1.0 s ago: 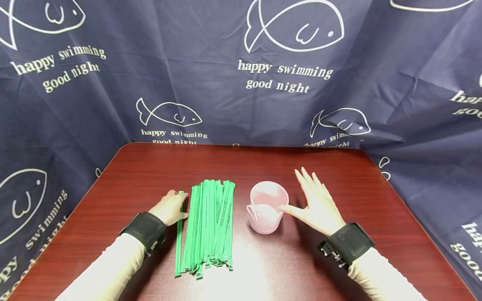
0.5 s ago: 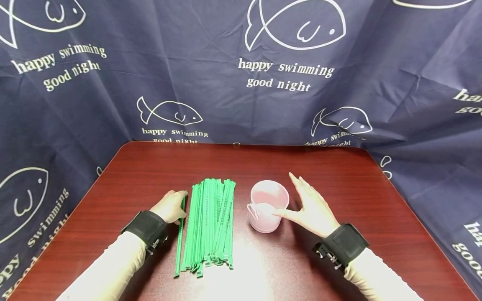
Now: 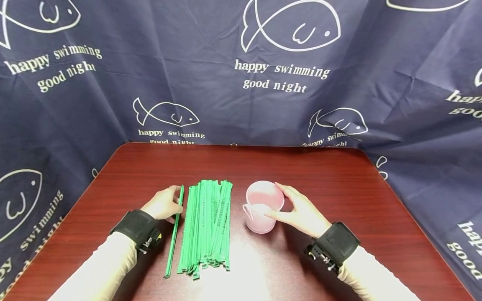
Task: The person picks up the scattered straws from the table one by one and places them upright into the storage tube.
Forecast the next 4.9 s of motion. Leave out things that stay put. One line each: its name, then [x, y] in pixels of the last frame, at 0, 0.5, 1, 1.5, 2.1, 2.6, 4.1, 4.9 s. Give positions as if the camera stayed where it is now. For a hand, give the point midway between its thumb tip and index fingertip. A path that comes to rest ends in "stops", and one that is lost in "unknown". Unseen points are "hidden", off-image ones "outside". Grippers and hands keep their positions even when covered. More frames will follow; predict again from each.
green wrapped straw: [175, 231] [183, 201] [199, 179] [204, 170] [219, 174] [238, 189] [242, 192] [242, 192]
left hand: [176, 199] [175, 166] [178, 160] [178, 157] [195, 164] [212, 177] [193, 200] [184, 205]

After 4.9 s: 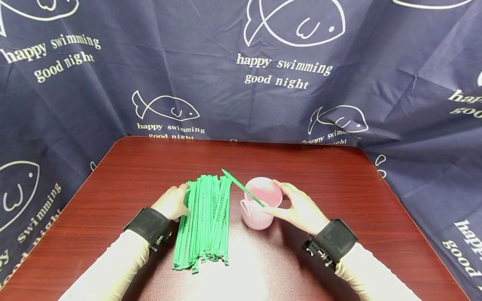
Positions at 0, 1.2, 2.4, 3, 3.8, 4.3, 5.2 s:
green wrapped straw: hidden [190, 217] [199, 211] [209, 180] [243, 204] [256, 199] [295, 178]
left hand: [184, 200] [191, 198] [202, 196] [209, 179] [247, 207] [239, 210] [195, 208]
right hand: [267, 196] [266, 196] [266, 196] [265, 190] [258, 199] [272, 193] [315, 170]

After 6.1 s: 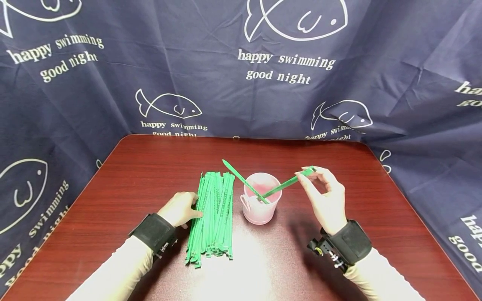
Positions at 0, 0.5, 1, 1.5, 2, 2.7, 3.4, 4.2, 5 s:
green wrapped straw: hidden [197, 213] [194, 213] [197, 195] [206, 184] [237, 199] [248, 208] [285, 176] [291, 173]
left hand: [196, 208] [195, 207] [193, 200] [197, 188] [208, 179] [239, 201] [242, 214] [210, 202] [197, 212]
right hand: [300, 175] [291, 178] [294, 175] [295, 174] [288, 175] [269, 192] [264, 204] [306, 170] [313, 166]

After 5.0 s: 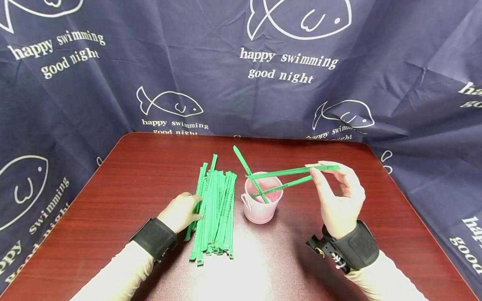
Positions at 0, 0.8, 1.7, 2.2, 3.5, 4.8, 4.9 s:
green wrapped straw: [294, 172] [298, 173] [285, 183] [280, 184] [279, 192] stops
green wrapped straw: hidden [197, 203] [198, 204] [198, 203] [204, 179] [246, 206] [246, 206]
left hand: [197, 211] [194, 212] [192, 210] [190, 208] [197, 191] [228, 202] [227, 202]
right hand: [315, 166] [319, 168] [297, 177] [290, 178] [289, 177] [261, 213] [261, 213]

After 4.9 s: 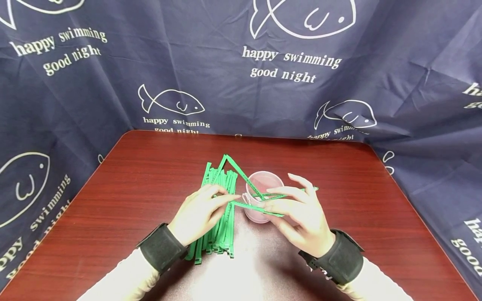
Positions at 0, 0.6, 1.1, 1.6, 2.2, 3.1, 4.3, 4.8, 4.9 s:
green wrapped straw: [247, 206] [273, 196] [283, 189] [288, 189] [285, 194] stops
green wrapped straw: hidden [208, 198] [208, 198] [206, 197] [204, 198] [204, 186] [224, 157] [257, 182] [263, 186]
left hand: [229, 202] [203, 199] [204, 207] [198, 208] [196, 206] [196, 204] [212, 183] [228, 198] [230, 201]
right hand: [262, 213] [285, 205] [302, 197] [303, 194] [295, 188] [288, 184] [287, 177] [283, 180] [284, 182]

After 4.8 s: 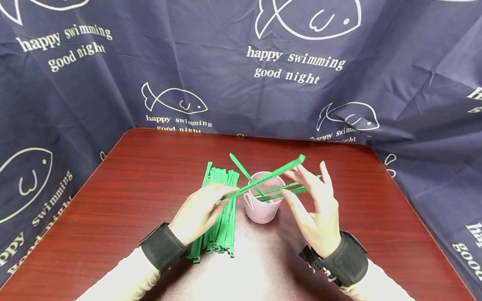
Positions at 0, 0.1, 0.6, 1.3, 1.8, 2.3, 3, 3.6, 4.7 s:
green wrapped straw: [260, 181] [266, 185] [274, 196] [290, 195] stops
green wrapped straw: hidden hidden hidden hidden hidden [201, 214] [200, 214] [200, 212] [221, 189]
left hand: [231, 197] [232, 200] [235, 207] [208, 208] [202, 210] [200, 209] [199, 208] [197, 204] [216, 193]
right hand: [288, 180] [288, 182] [286, 194] [300, 187] [302, 174] [293, 180] [293, 186] [290, 179] [297, 175]

